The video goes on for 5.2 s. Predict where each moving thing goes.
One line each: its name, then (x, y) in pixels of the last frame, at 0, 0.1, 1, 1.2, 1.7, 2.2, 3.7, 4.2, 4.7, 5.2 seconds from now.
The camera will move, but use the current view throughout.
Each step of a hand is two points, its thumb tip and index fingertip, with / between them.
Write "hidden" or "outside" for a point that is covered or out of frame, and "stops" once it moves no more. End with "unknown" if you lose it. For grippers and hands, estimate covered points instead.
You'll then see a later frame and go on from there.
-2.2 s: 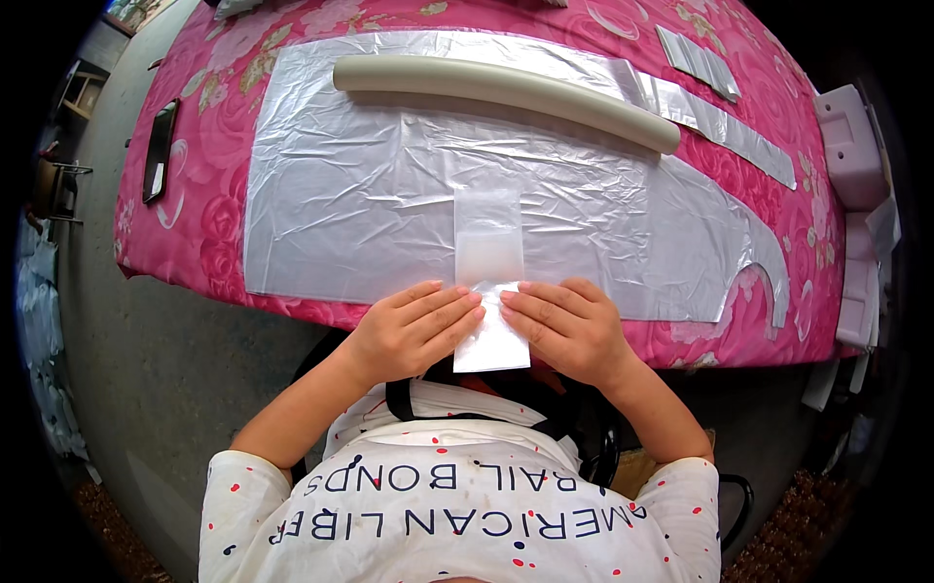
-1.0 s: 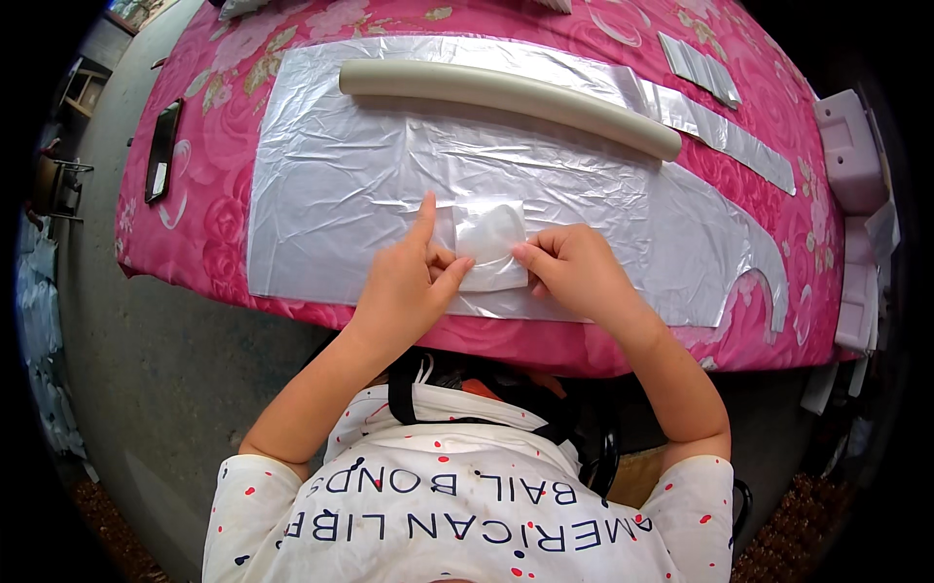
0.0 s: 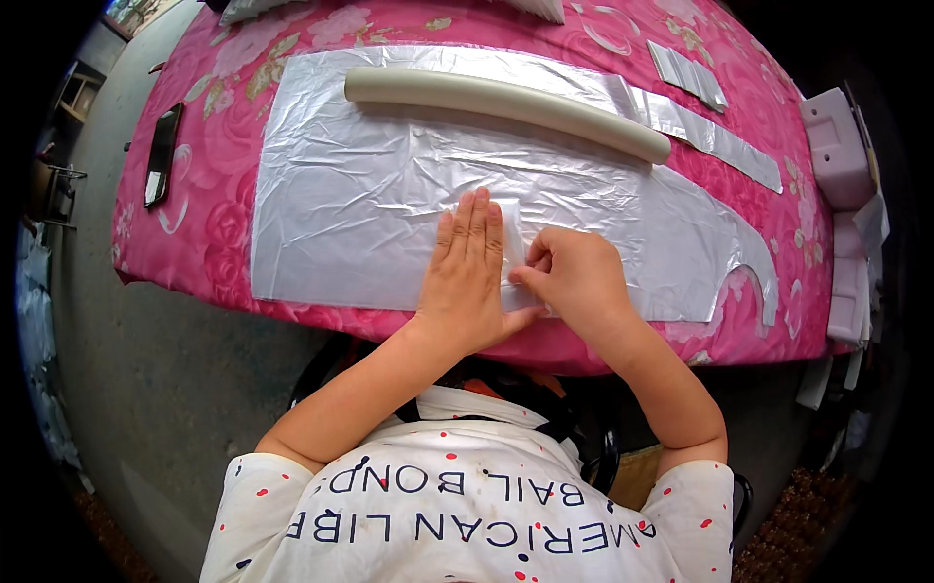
white plastic pipe: (512, 101) (512, 101) (512, 101) (512, 101) (512, 101) (512, 101) (605, 235) (606, 237) (620, 238) (620, 238)
folded translucent plastic bag: (505, 245) (505, 243) (415, 351) (398, 371) (675, 69) (717, 87) (732, 105) stops
translucent white plastic bag: (445, 175) (445, 175) (445, 175) (445, 175) (445, 175) (445, 175) (518, 196) (593, 203) (638, 208) (646, 215)
left hand: (533, 309)/(487, 205) (536, 308)/(488, 202) (399, 359)/(412, 364) (399, 375)/(405, 363) (430, 364)/(435, 342) (447, 361)/(458, 337) (618, 361)/(606, 301) (618, 351)/(619, 298) (646, 288)/(644, 281) (628, 296)/(629, 258)
right hand: (525, 276)/(538, 265) (553, 267)/(562, 243) (371, 391)/(362, 314) (420, 369)/(404, 350) (689, 99)/(682, 98) (705, 90)/(725, 88) (759, 287)/(765, 281) (762, 275)/(765, 278) (615, 344)/(622, 333) (752, 266)/(754, 258)

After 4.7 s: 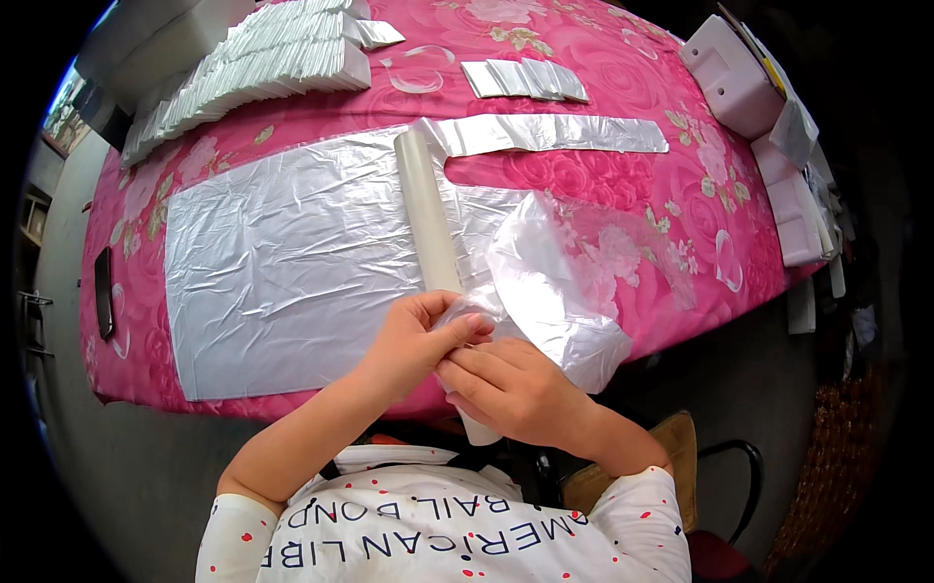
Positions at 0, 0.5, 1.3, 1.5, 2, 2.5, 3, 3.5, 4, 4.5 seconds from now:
translucent white plastic bag: (387, 262) (377, 268) (359, 265) (360, 261) (366, 259) (369, 259) (372, 262) (349, 268) (335, 264) (327, 268)
left hand: (476, 320)/(483, 311) (467, 332)/(459, 294) (352, 329)/(357, 308) (397, 326)/(384, 291) (414, 315)/(404, 307) (423, 303)/(424, 297) (416, 295)/(417, 300) (275, 289)/(274, 292) (294, 295)/(295, 258) (422, 300)/(411, 245)
right hand: (457, 383)/(445, 375) (618, 247)/(620, 238) (522, 285)/(524, 247) (458, 320)/(453, 283) (456, 345)/(456, 310) (517, 299)/(519, 291) (658, 259)/(658, 250) (458, 406)/(484, 402) (459, 409)/(485, 400) (454, 392)/(489, 398)

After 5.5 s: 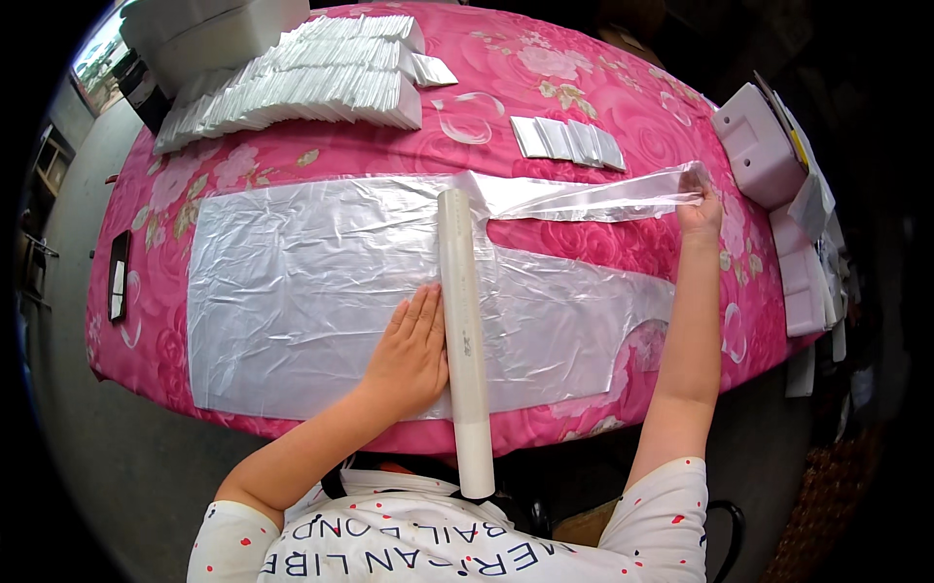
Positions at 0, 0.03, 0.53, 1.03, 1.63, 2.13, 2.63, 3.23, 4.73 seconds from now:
white plastic pipe: (464, 335) (464, 335) (464, 335) (464, 335) (462, 333) (282, 351) (222, 331) (224, 337) (302, 412)
translucent white plastic bag: (358, 289) (356, 290) (326, 283) (303, 293) (326, 301) (249, 332) (212, 295) (200, 306) (310, 372)
left hand: (444, 349)/(437, 299) (444, 349)/(437, 299) (451, 350)/(442, 300) (449, 341)/(443, 290) (403, 221)/(426, 228) (177, 351)/(187, 327) (242, 441)/(202, 405) (253, 462)/(264, 419) (269, 470)/(308, 479)
right hand: (699, 174)/(691, 160) (707, 167)/(699, 153) (205, 300)/(193, 282) (274, 396)/(255, 339) (475, 401)/(463, 352) (264, 486)/(244, 449) (208, 371)/(190, 343) (171, 351)/(195, 318) (407, 217)/(402, 230)

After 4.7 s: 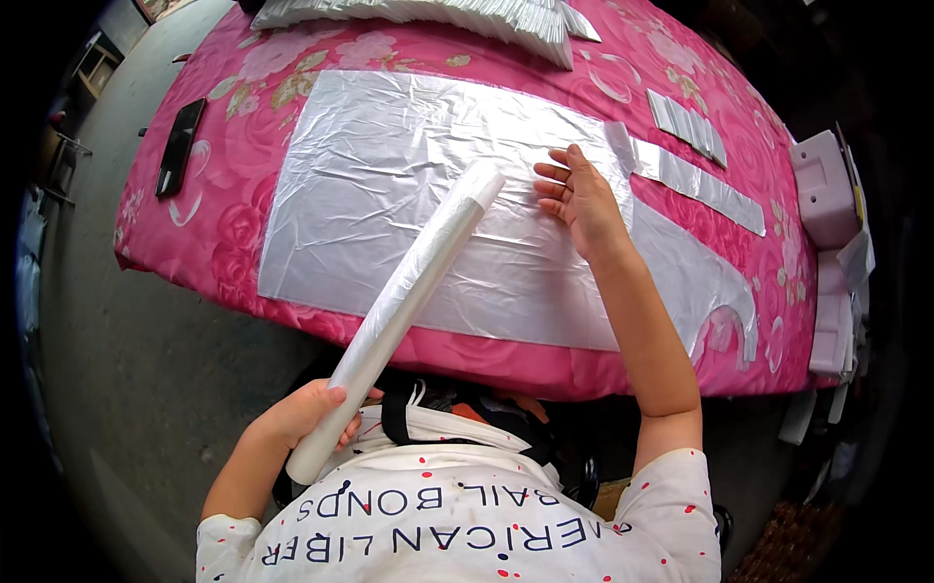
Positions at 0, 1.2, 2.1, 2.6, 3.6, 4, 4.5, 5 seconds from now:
white plastic pipe: (391, 321) (359, 405) (475, 245) (491, 245) (491, 198) (521, 123) stops
translucent white plastic bag: (419, 277) (582, 231) (506, 219) (498, 227) (490, 240) (492, 252) (493, 260) (501, 252)
left hand: (346, 383)/(378, 399) (303, 459)/(319, 443) (455, 399)/(481, 318) (479, 415)/(489, 339) (467, 383)/(504, 357) (455, 386)/(488, 367) (456, 360)/(483, 327) (480, 308)/(484, 245)
right hand: (571, 143)/(549, 156) (662, 164)/(658, 170) (558, 140)/(557, 145) (529, 283)/(534, 234) (537, 223)/(529, 180) (550, 179)/(538, 137) (508, 318)/(489, 294) (519, 295)/(511, 277)

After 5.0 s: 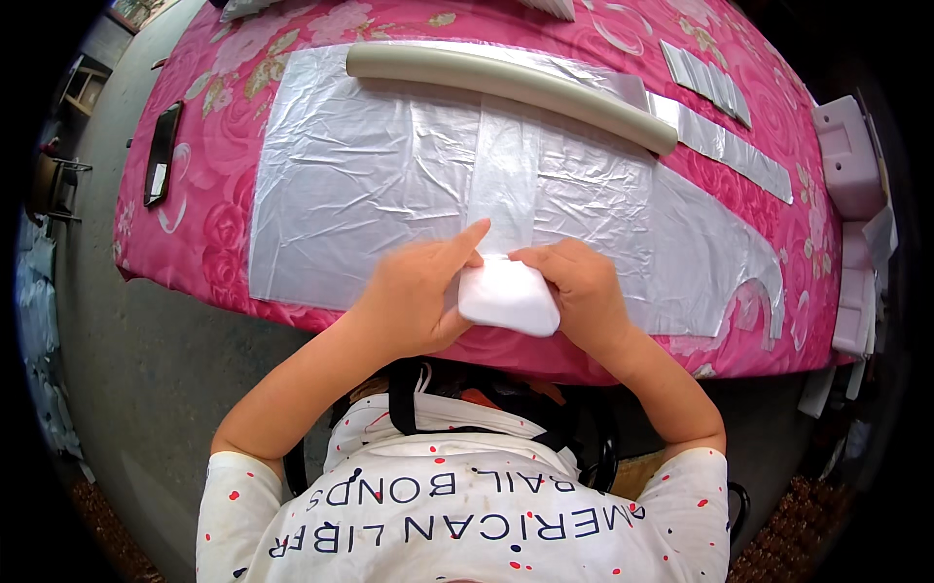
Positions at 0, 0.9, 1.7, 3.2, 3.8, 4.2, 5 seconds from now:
translucent white plastic bag: (505, 230) (506, 190) (506, 217) (511, 221) (503, 222) (470, 226) (581, 51)
left hand: (484, 296)/(484, 224) (511, 318)/(498, 230) (482, 314)/(488, 297) (531, 274)/(495, 173) (529, 288)/(488, 178) (422, 395)/(431, 375) (403, 367)/(410, 342)
right hand: (529, 277)/(518, 257) (536, 247)/(549, 195) (533, 258)/(517, 242) (513, 226)/(527, 251) (560, 259)/(577, 247) (439, 234)/(436, 177) (600, 71)/(591, 75)

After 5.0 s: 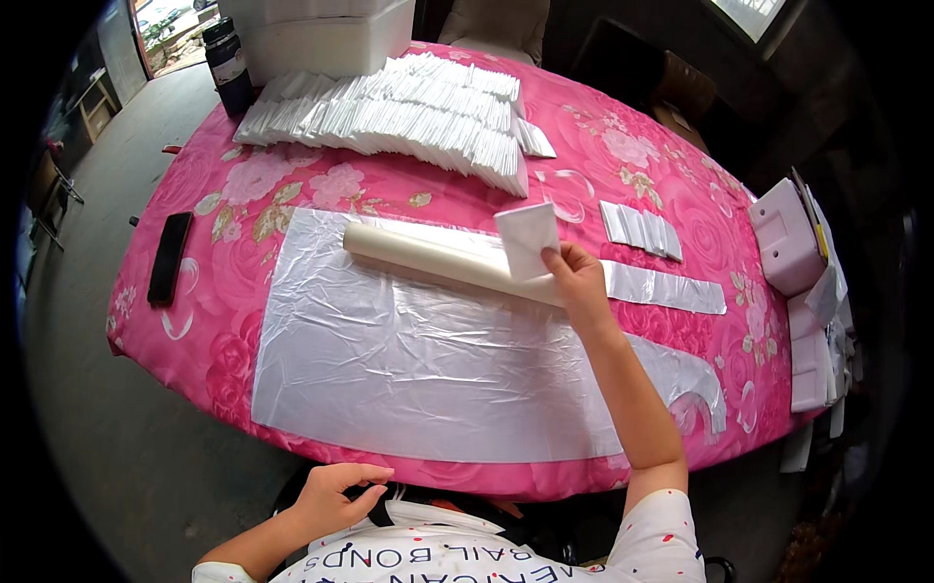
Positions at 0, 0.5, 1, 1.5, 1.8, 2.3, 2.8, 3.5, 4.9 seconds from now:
white plastic pipe: (470, 270) (470, 270) (470, 270) (470, 270) (478, 272) (494, 368) (548, 397) (572, 405) (566, 399)
translucent white plastic bag: (528, 239) (547, 189) (653, 199) (683, 254) stops
translucent white plastic bag: (450, 343) (450, 343) (450, 343) (450, 343) (450, 343) (450, 343) (450, 343) (475, 357) (419, 337)
left hand: (382, 490)/(388, 471) (385, 487)/(393, 469) (397, 486)/(405, 468) (409, 487)/(418, 468) (453, 467)/(465, 448) (513, 458)/(518, 397) (555, 489)/(567, 437) (578, 487)/(588, 432) (327, 342)/(329, 318)
right hand: (544, 249)/(538, 251) (552, 197)/(566, 193) (658, 206)/(661, 207) (680, 249)/(692, 241) (554, 307)/(555, 270) (533, 455)/(537, 406) (699, 390)/(712, 373) (641, 431)/(651, 419) (536, 495)/(557, 498)

